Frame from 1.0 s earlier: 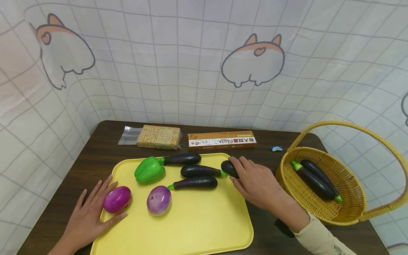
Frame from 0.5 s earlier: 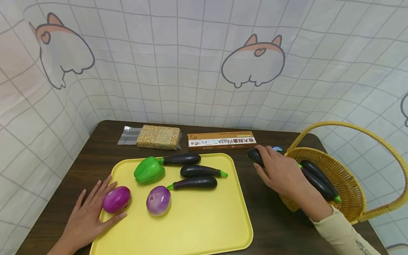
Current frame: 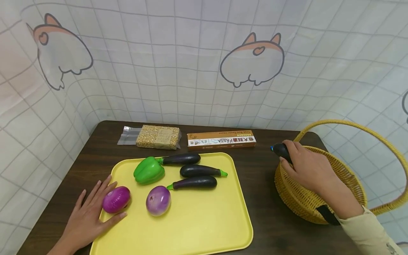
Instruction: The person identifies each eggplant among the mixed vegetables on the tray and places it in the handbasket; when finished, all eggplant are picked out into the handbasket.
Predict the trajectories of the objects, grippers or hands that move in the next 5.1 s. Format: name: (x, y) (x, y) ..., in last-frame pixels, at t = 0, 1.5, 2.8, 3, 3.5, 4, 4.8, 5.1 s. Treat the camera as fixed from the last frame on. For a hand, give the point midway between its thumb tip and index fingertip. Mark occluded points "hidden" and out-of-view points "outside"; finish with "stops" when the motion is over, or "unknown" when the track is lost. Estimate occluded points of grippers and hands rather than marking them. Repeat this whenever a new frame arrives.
dark purple eggplant: (286, 154) (298, 172) (300, 179) stops
right hand: (278, 152) (288, 166) (286, 167) (286, 166) (283, 159) (267, 159) (224, 176) (211, 180)

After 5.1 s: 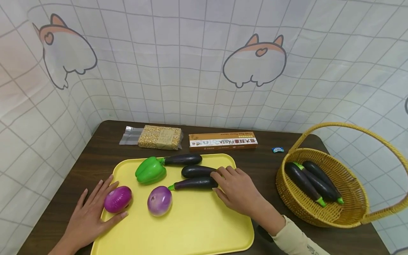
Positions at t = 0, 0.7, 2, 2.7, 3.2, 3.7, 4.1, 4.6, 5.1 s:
dark purple eggplant: (196, 183) (195, 184) (193, 192) (194, 197) (195, 195) (203, 186) (215, 176) (231, 164) (255, 156)
right hand: (212, 180) (200, 182) (194, 189) (193, 194) (196, 192) (205, 184) (217, 175) (229, 164) (252, 158)

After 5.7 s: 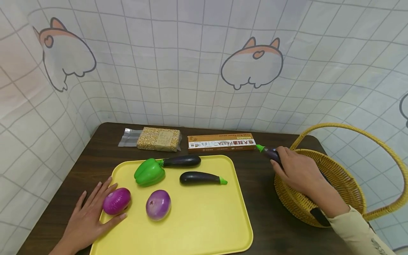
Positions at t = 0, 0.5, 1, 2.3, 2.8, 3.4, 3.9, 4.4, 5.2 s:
dark purple eggplant: (275, 155) (290, 159) (297, 169) (301, 190) (302, 191) stops
right hand: (272, 158) (287, 162) (294, 170) (289, 182) (290, 183) (287, 175) (262, 176) (236, 179) (205, 173)

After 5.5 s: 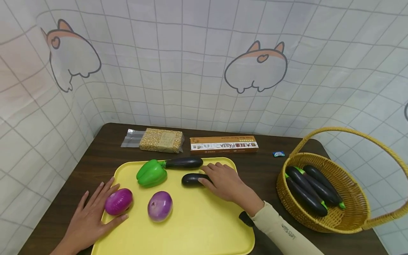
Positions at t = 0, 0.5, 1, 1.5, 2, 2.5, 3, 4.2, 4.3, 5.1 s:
dark purple eggplant: (201, 180) (198, 184) (198, 189) (200, 190) (215, 186) (242, 173) (282, 169) (298, 190) (298, 190) (301, 199)
right hand: (200, 173) (192, 181) (194, 186) (195, 186) (210, 182) (236, 169) (275, 165) (287, 178) stops

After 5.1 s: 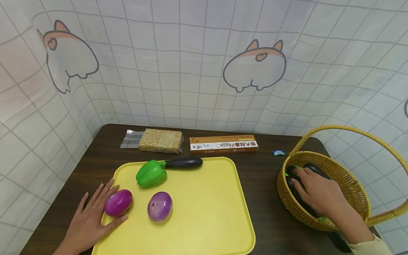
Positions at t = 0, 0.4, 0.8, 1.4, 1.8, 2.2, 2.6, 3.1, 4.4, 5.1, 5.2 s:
dark purple eggplant: (182, 163) (182, 163) (182, 163) (182, 163) (182, 163) (179, 165) (182, 170) (189, 170) (275, 150) (319, 167) (325, 170)
right hand: (287, 176) (270, 167) (238, 166) (197, 167) (185, 164) (176, 166) (183, 167) (188, 166) (272, 150) (314, 166) (320, 168)

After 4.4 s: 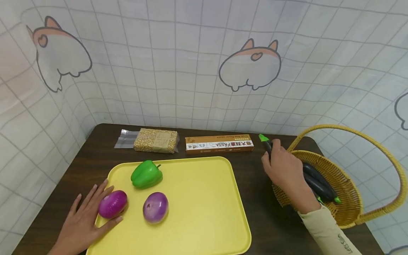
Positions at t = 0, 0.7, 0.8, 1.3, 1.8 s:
dark purple eggplant: (270, 149) (313, 166) (319, 168) (335, 189) hidden
right hand: (267, 149) (309, 165) (314, 167) (327, 176) unknown

